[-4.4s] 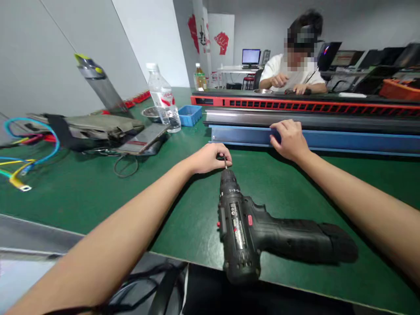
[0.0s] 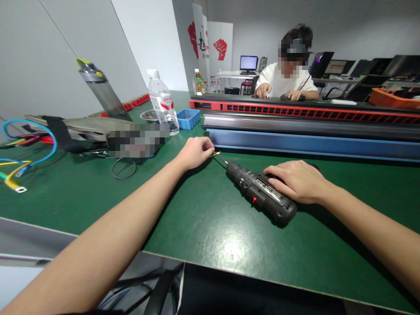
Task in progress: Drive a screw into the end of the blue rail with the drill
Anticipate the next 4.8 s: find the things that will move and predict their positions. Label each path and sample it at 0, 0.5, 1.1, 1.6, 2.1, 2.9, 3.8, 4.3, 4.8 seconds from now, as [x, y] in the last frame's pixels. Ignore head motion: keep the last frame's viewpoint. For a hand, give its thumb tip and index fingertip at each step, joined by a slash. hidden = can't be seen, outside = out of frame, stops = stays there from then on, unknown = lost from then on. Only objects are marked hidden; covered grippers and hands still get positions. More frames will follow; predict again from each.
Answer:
short yellow wire: [217, 153] [217, 153] [217, 153] [218, 153] [216, 155] hidden [211, 159] [210, 157] [204, 149]
left hand: [213, 151]/[212, 153] [214, 150]/[216, 152] [211, 151]/[216, 152] [213, 151]/[216, 155] [222, 160]/[225, 156] [214, 152]/[212, 153] [217, 145]/[214, 155] [204, 149]/[210, 150] [202, 153]/[204, 151]

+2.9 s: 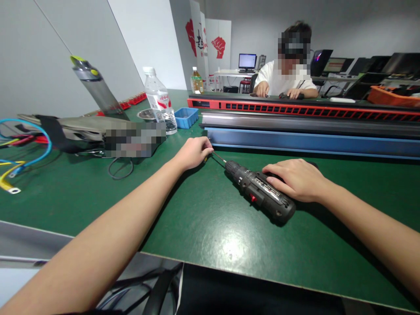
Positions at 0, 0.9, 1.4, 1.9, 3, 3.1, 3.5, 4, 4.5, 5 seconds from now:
short yellow wire: hidden [209, 158] [209, 156] [202, 149] [203, 144] [204, 142] [202, 149] [202, 150] [204, 150] [205, 153]
left hand: [213, 151]/[211, 152] [216, 143]/[213, 154] [202, 148]/[208, 150] [200, 152]/[203, 150] [206, 147]/[208, 145] [206, 148]/[208, 147] [208, 150]/[208, 151] [210, 153]/[208, 151] [211, 153]/[209, 148] [213, 156]/[209, 152]

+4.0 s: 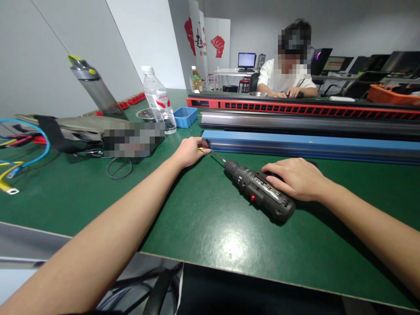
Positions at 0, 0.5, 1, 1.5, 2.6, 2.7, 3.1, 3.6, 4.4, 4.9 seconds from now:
black cordless drill: [262, 190] [263, 190] [263, 190] [263, 191] [244, 191] [243, 191] [240, 190] [239, 190] stops
long blue rail: [309, 146] [309, 147] [309, 149] [307, 149] [299, 150] stops
left hand: [210, 152]/[208, 151] [211, 152]/[209, 148] [213, 156]/[209, 152] [204, 150]/[206, 150] [202, 147]/[203, 147] stops
right hand: [266, 176]/[261, 175] [266, 176]/[262, 175] [266, 176]/[262, 175] [266, 178]/[263, 176] [248, 179]/[253, 182] [247, 179]/[253, 182] [244, 177]/[253, 184] [243, 178]/[250, 182] stops

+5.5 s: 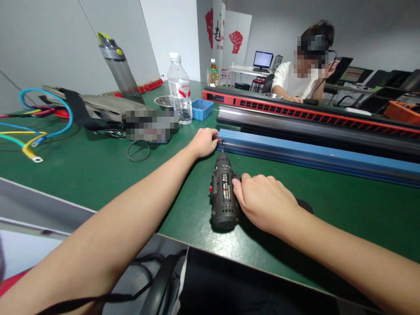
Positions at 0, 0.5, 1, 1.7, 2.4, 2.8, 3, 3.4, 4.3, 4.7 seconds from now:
black cordless drill: [226, 193] [225, 200] [221, 201] stops
right hand: [236, 183]/[244, 194] [241, 219]/[243, 202] [236, 228]/[244, 212] [236, 229]/[242, 209] stops

